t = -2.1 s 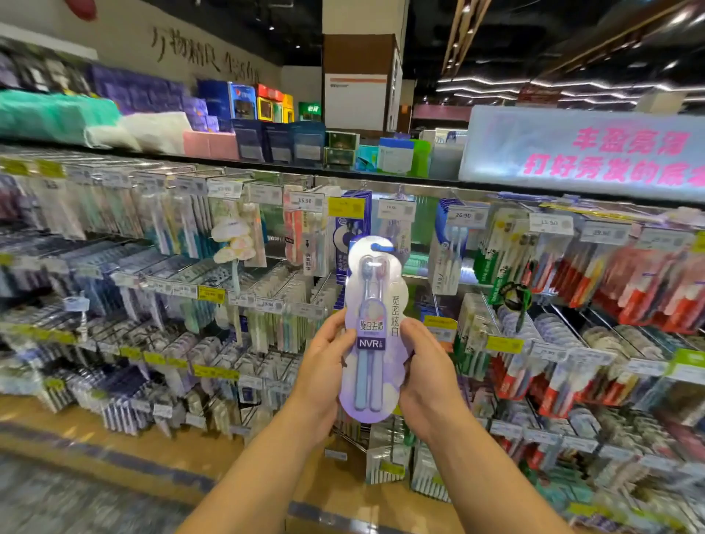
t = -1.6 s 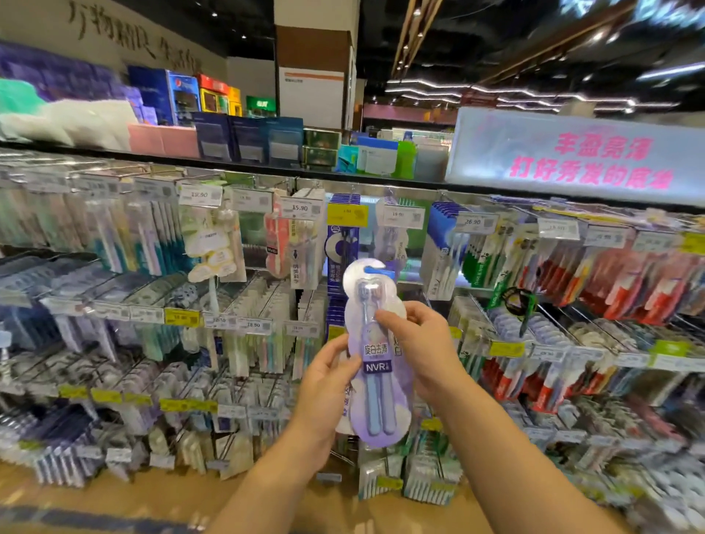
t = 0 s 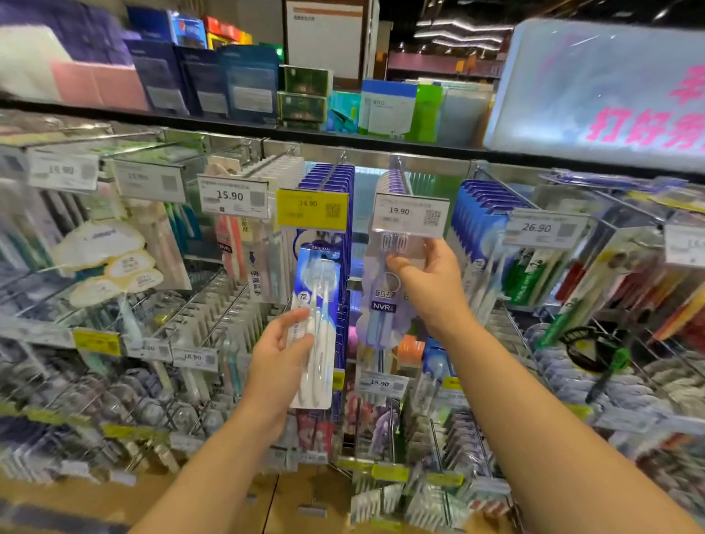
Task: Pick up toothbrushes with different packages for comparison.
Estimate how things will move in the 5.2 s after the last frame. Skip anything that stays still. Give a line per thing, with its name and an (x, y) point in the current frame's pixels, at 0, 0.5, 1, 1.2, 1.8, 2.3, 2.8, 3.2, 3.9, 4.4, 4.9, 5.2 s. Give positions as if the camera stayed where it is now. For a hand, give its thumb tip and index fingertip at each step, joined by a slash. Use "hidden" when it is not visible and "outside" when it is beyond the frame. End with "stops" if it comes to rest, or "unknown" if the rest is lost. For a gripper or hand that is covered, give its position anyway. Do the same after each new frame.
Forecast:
lilac NVR pack with blue toothbrushes: (389, 288) (384, 284) (392, 265) stops
blue and white Sensodyne toothbrush pack: (316, 328) (322, 323) (333, 332) (340, 343) (218, 512) outside outside outside outside (521, 397) (489, 318) (496, 297)
left hand: (311, 335)/(313, 309) (307, 341)/(319, 310) (318, 360)/(323, 330) (322, 377)/(331, 343) outside outside outside unknown
right hand: (392, 257)/(400, 230) (393, 240)/(406, 225) (389, 293)/(391, 289) (357, 345)/(335, 341) outside/(190, 515) outside outside unknown

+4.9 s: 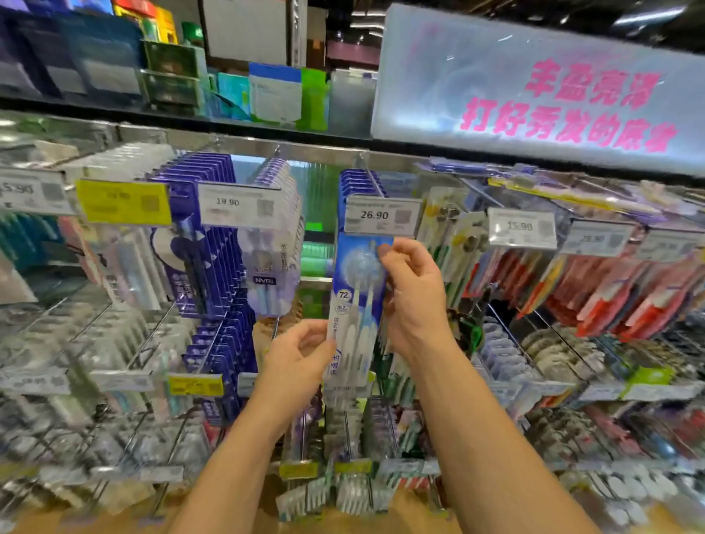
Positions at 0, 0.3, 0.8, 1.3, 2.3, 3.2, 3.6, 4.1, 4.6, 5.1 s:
blue and white Sensodyne toothbrush pack: (358, 308) (366, 286) (366, 281) stops
dark blue toothbrush pack: (468, 168) (468, 168) (468, 168) (468, 168) (468, 168) (468, 168) (468, 168) (468, 168) (468, 168) (449, 188)
left hand: (335, 339)/(341, 327) (345, 322)/(350, 307) (347, 315)/(356, 304) (347, 310)/(358, 300) (329, 299)/(326, 303) (550, 368)/(548, 374) outside outside/(691, 175) (505, 160)/(497, 143) (487, 176)/(478, 163)
right hand: (375, 251)/(382, 253) (390, 231)/(393, 229) (384, 230)/(389, 222) (380, 223)/(374, 215) (388, 278)/(383, 280) (627, 372)/(621, 374) outside outside (594, 195)/(581, 174) (571, 212)/(549, 179)

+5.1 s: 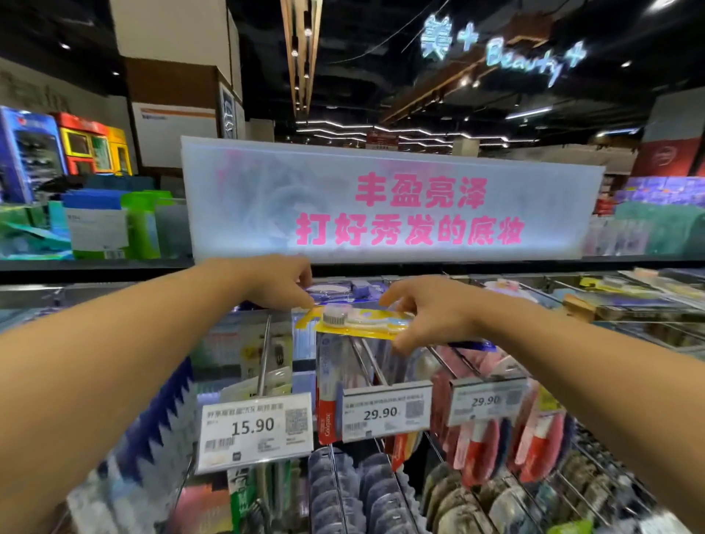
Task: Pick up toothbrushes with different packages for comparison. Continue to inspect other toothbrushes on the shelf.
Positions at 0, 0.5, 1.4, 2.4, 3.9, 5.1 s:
dark blue toothbrush pack: (331, 292) (298, 289) (347, 257) (404, 310) (413, 320) hidden
yellow and blue toothbrush pack: (374, 324) (417, 281) (389, 198) (442, 225) (429, 224) (566, 206)
lilac NVR pack with yellow and pink toothbrushes: (509, 291) (509, 291) (509, 291) (512, 308) (479, 232) (537, 234)
left hand: (311, 302)/(308, 284) (314, 304)/(296, 266) (423, 152)/(407, 185) (458, 203)/(438, 218) (465, 200)/(437, 192) (595, 214)/(522, 215)
right hand: (392, 348)/(376, 301) (387, 296)/(413, 259) (363, 170)/(405, 156) (519, 285)/(544, 301) (483, 230)/(506, 199) (664, 287)/(621, 258)

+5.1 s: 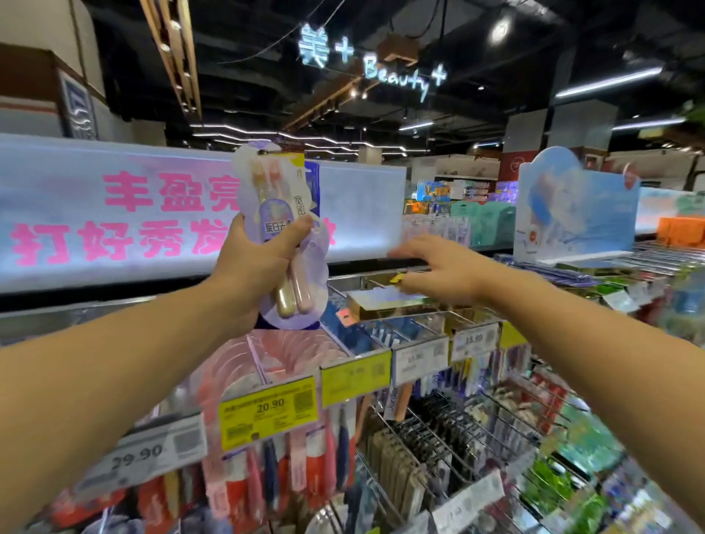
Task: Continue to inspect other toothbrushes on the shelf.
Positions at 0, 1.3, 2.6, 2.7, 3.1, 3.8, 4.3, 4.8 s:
yellow and blue toothbrush pack: (307, 204) (323, 174) outside outside outside outside outside outside
lilac NVR pack with yellow and pink toothbrushes: (282, 236) (341, 234) hidden hidden hidden outside outside outside
gold box of red, white and blue toothbrushes: (388, 301) (362, 221) outside outside outside outside outside outside
left hand: (312, 210)/(286, 215) (344, 207)/(278, 197) unknown
right hand: (401, 281)/(387, 254) (393, 150)/(321, 217) unknown

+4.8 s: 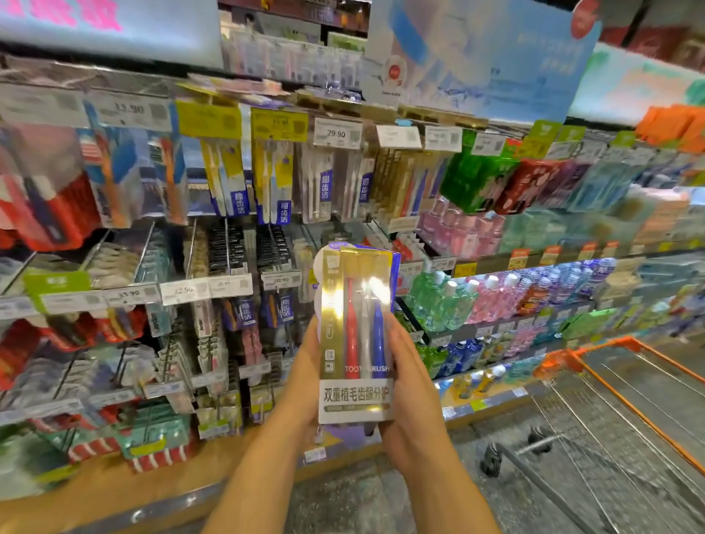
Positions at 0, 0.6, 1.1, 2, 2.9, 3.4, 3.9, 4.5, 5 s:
dark blue toothbrush pack: hidden hidden hidden (485, 204) (463, 191) (452, 185) (442, 179) (436, 180) (442, 179)
yellow and blue toothbrush pack: (394, 275) (370, 251) (403, 241) (485, 209) (471, 211) (461, 207) (452, 204) (448, 208) (455, 206)
lilac NVR pack with yellow and pink toothbrushes: (322, 319) (317, 294) (348, 278) (468, 263) (460, 258) (449, 247) (439, 237) (440, 247) (445, 244)
gold box of red, white and blue toothbrushes: (357, 336) (349, 305) (375, 292) (477, 277) (490, 258) (467, 213) (460, 197) (461, 189) (465, 181)
left hand: (348, 322)/(362, 318) (334, 288)/(345, 283) (373, 286)/(379, 281) (514, 250)/(463, 251) (476, 249)/(462, 246) unknown
right hand: (389, 330)/(376, 311) (371, 298)/(359, 281) (403, 282)/(390, 269) (499, 269)/(498, 257) (502, 221)/(491, 216) (475, 176)/(479, 173) (467, 163)/(470, 152) (474, 155)/(475, 146) (477, 149)/(481, 139)

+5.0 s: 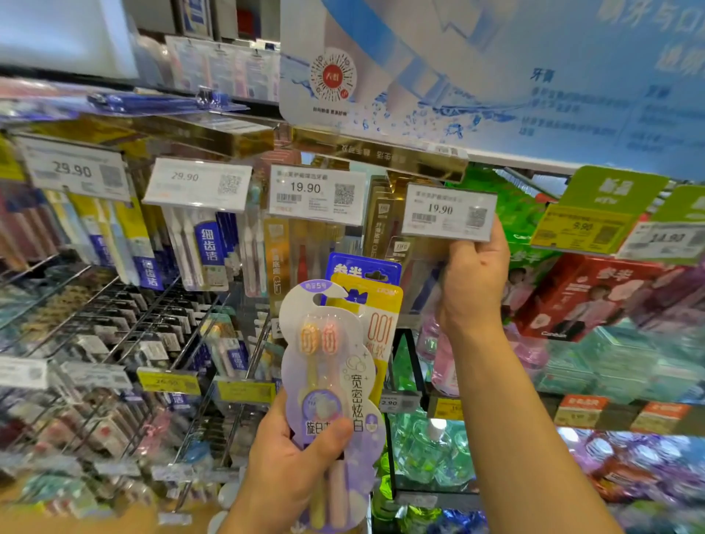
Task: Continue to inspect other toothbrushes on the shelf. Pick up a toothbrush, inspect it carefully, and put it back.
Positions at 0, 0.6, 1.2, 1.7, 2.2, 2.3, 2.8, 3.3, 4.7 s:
dark blue toothbrush pack: (365, 268) (364, 269) (363, 276) (361, 264) (368, 264) (364, 272) (386, 320) hidden hidden
yellow and blue toothbrush pack: (381, 325) (383, 330) (384, 336) (384, 323) (391, 320) (389, 327) (401, 371) (463, 493) hidden
lilac NVR pack with yellow and pink toothbrushes: (329, 405) (329, 409) (326, 418) (330, 406) (336, 401) (333, 409) (346, 452) outside hidden
gold box of red, white and blue toothbrushes: (424, 275) (424, 275) (421, 272) (418, 257) (406, 233) stops
left hand: (362, 422)/(328, 384) (348, 439)/(329, 391) (343, 457)/(327, 395) (353, 439)/(337, 385) (358, 411)/(350, 381) (349, 422)/(350, 387) (329, 415)/(371, 414) outside unknown
right hand: (445, 218)/(447, 199) (450, 217)/(450, 199) (443, 223)/(443, 203) (441, 216)/(436, 211) (440, 236)/(438, 234) (434, 265)/(438, 268) (374, 436)/(381, 460) outside unknown

